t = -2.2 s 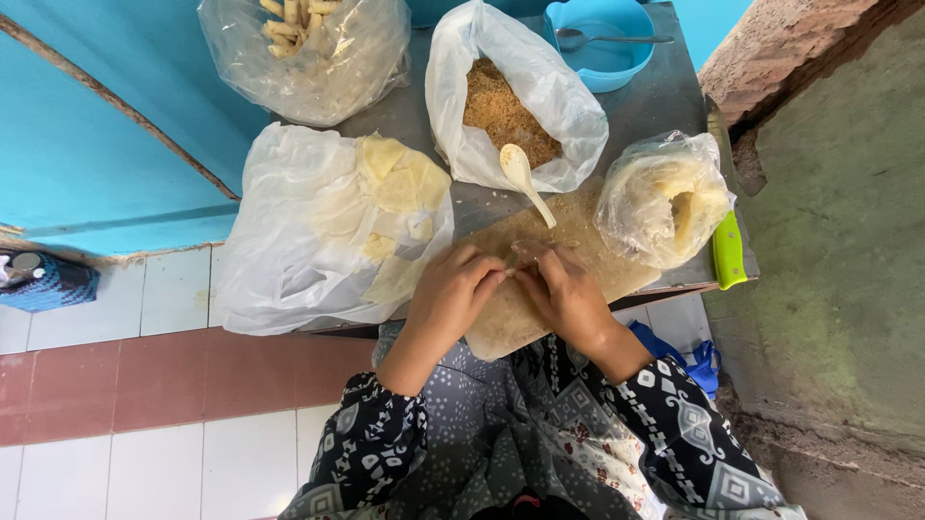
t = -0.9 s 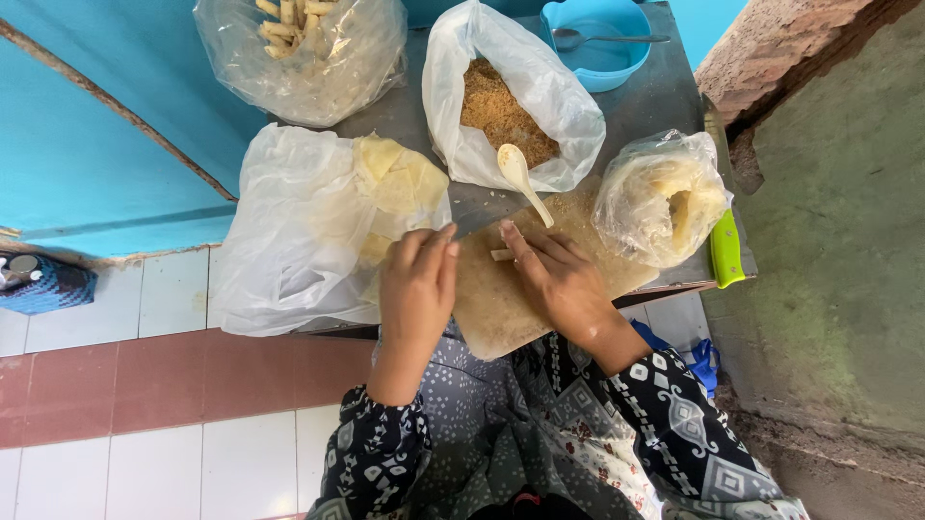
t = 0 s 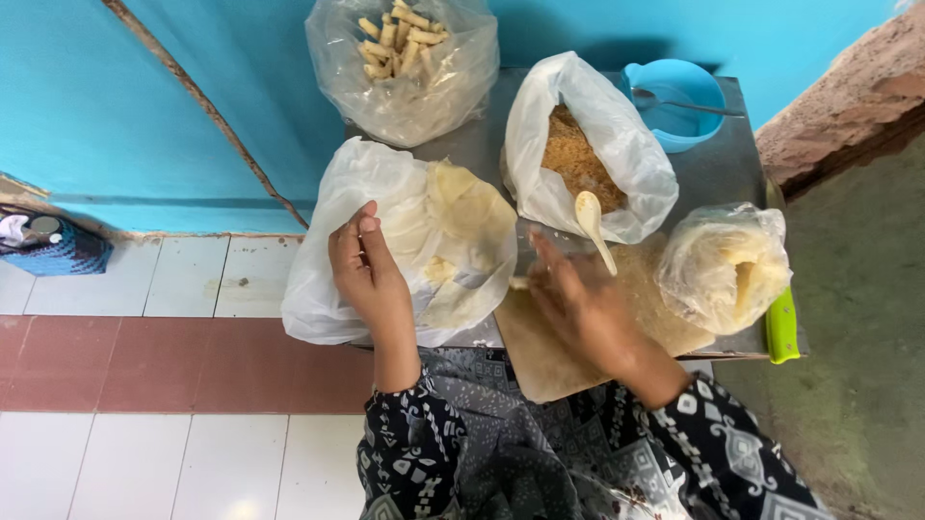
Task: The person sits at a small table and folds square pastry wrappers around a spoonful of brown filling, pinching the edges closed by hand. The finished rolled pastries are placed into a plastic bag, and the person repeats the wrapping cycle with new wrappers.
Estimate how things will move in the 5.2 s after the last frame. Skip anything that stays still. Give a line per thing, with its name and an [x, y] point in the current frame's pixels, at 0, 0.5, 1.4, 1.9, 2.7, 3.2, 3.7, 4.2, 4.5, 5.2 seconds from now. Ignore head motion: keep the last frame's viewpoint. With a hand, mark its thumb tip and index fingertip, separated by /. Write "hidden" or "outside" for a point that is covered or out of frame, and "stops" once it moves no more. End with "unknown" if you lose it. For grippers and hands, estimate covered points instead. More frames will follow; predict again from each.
square pastry wrapper: hidden hidden [470, 267] [448, 262] [449, 283] [575, 315] [584, 329] [573, 335] [569, 339] [564, 336]
left hand: [368, 217]/[374, 203] [378, 229]/[381, 226] [452, 259]/[455, 248] [431, 265]/[432, 251] [435, 276]/[426, 273] [558, 321]/[548, 298] [564, 327]/[557, 312] [547, 334]/[541, 317] stops
right hand: [535, 286]/[534, 225] [452, 29]/outside [531, 249]/[536, 211] [542, 251]/[553, 219] [489, 283]/[487, 223] [588, 309]/[592, 278] [742, 305]/[726, 275] [765, 306]/[743, 287] [598, 355]/[575, 316] [617, 355]/[582, 313]

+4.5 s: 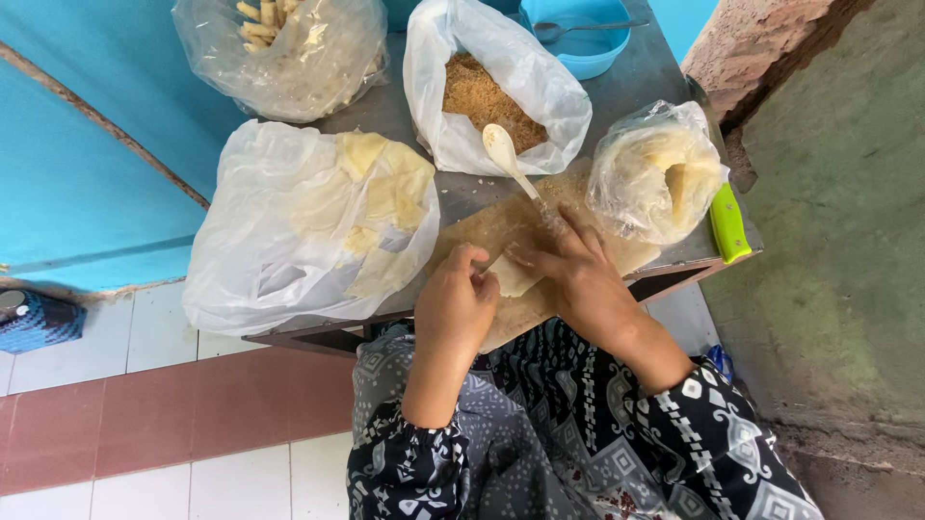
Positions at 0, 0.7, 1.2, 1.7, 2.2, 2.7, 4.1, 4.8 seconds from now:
white plastic spoon: [510, 160] [510, 160] [511, 147] [521, 118] [515, 118] [548, 131] [553, 252] [506, 116]
square pastry wrapper: [513, 273] [509, 272] [520, 270] [519, 269] [516, 255] stops
left hand: [490, 275]/[480, 258] [491, 276]/[481, 264] [491, 278]/[482, 272] [488, 283]/[483, 270] [488, 261]/[485, 248] [486, 253]/[477, 236] [498, 269]/[489, 242] [501, 268]/[492, 244]
right hand: [548, 284]/[513, 247] [566, 279]/[520, 243] [536, 176]/[547, 146] [540, 110]/[533, 102] [540, 118]/[536, 109] [580, 133]/[574, 128] [595, 257]/[587, 245] [545, 257]/[549, 213]

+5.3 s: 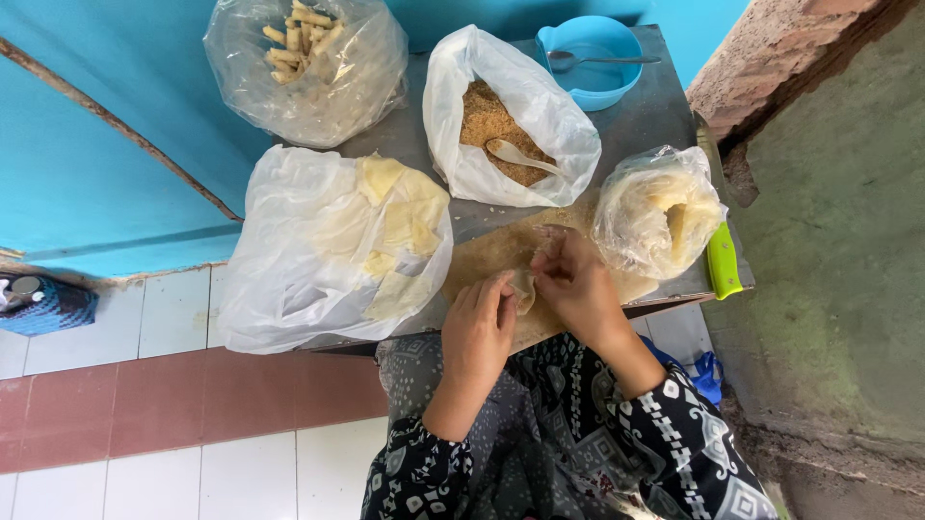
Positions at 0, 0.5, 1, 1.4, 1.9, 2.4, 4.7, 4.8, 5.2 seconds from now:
left hand: [512, 299]/[509, 274] [514, 300]/[515, 288] [522, 322]/[516, 300] [520, 300]/[514, 291] [517, 298]/[509, 289] [514, 285]/[499, 287] [286, 225]/[261, 200] [286, 222]/[254, 196] [323, 229]/[313, 214]
right hand: [537, 276]/[541, 231] [531, 296]/[527, 250] [537, 306]/[539, 274] [539, 301]/[549, 273] [530, 296]/[525, 263] [524, 286]/[536, 252] unknown

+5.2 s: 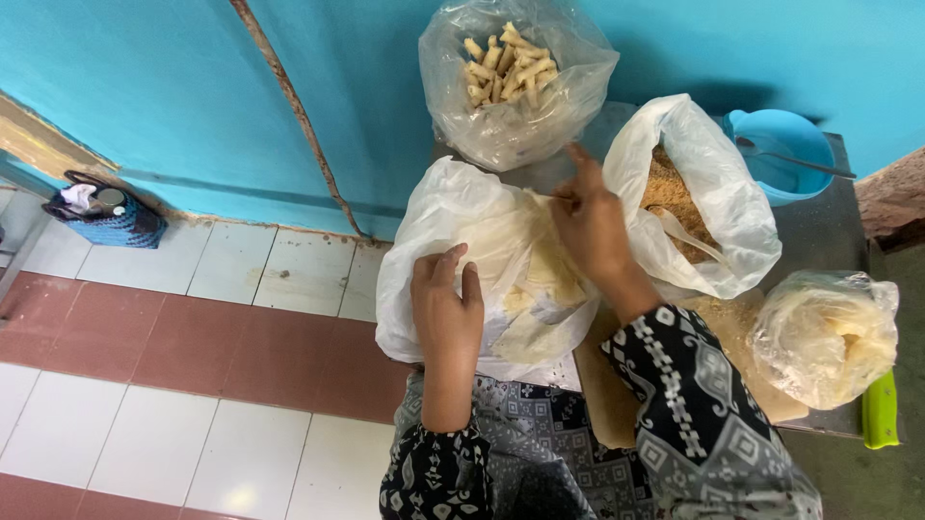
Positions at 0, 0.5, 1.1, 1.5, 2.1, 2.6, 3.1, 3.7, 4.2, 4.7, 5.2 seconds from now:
square pastry wrapper: hidden [523, 269] [538, 272] [500, 273] [524, 279] [531, 280] [542, 284] [502, 299] [516, 317] [664, 387] [655, 396]
left hand: [471, 263]/[463, 244] [512, 281]/[530, 273] [509, 282]/[525, 280] [466, 275]/[483, 278] [509, 286]/[507, 274] [524, 289]/[524, 276] [534, 296]/[533, 285] [479, 303]/[476, 293] [499, 310]/[480, 295] [638, 368]/[642, 353] [631, 389]/[629, 348]
right hand: [547, 204]/[566, 142] [539, 295]/[554, 228] [542, 294]/[566, 231] [578, 263]/[587, 230] [562, 285]/[571, 221] [544, 288]/[554, 240] [558, 295]/[574, 246] [633, 283]/[649, 261] [565, 302]/[558, 264] [743, 373]/[754, 349] [819, 368]/[810, 340]

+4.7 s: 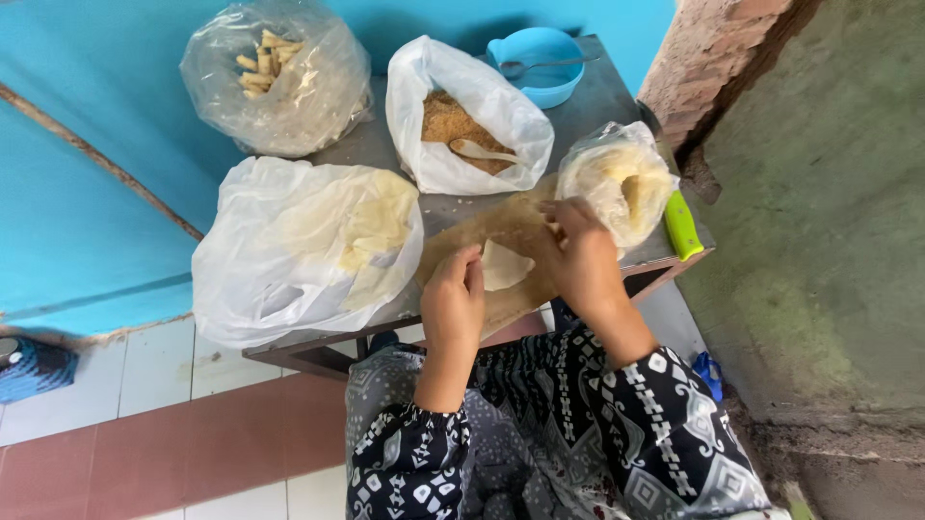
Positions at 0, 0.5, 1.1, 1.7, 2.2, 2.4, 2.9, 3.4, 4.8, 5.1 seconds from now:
white plastic spoon: [480, 152] [480, 152] [480, 152] [480, 152] [480, 152] [480, 152] [480, 152] [481, 141] [522, 273] [504, 264]
square pastry wrapper: [503, 266] [500, 277] [497, 284] [497, 283] [488, 284] [493, 280] [495, 280] [497, 277] [490, 283] [492, 285]
left hand: [476, 259]/[473, 244] [479, 279]/[463, 246] [468, 288]/[453, 253] [468, 286]/[453, 254] [465, 292]/[454, 271] [465, 292]/[453, 280] [465, 289]/[456, 289] [475, 294]/[465, 287] [466, 293]/[450, 266] [470, 292]/[456, 264]
right hand: [554, 225]/[552, 201] [638, 208]/[627, 191] [654, 244]/[637, 222] [673, 252]/[647, 242] [535, 287]/[485, 255] [547, 274]/[500, 244] [545, 231]/[517, 194] [516, 144]/[509, 113] [563, 284]/[564, 252] [559, 331]/[527, 291]

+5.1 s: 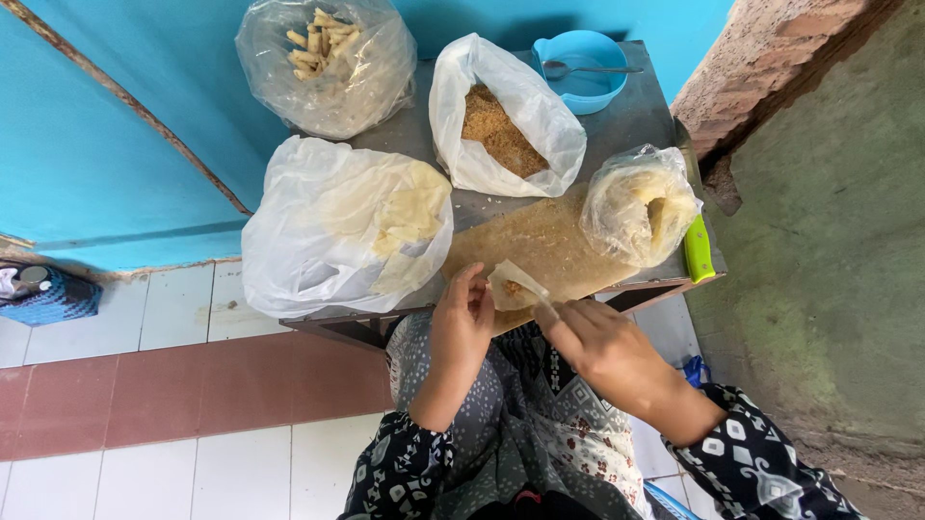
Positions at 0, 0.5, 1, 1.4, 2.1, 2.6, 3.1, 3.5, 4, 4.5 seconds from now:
white plastic spoon: [529, 286] [560, 261] [567, 263] [567, 263] [562, 257] [557, 174] stops
left hand: [489, 293]/[479, 266] [497, 293]/[492, 265] [500, 296]/[493, 272] [501, 296]/[494, 273] [503, 310]/[505, 293] [504, 314]/[505, 293] [505, 312]/[502, 294] [504, 291]/[495, 282] stops
right hand: [568, 345]/[545, 307] [595, 273]/[590, 242] [547, 297]/[529, 254] [520, 288]/[524, 237] [590, 275]/[585, 235] [540, 260]/[530, 217] [525, 294]/[539, 265] [520, 292]/[527, 254] [517, 299]/[521, 266] [514, 290]/[518, 256]

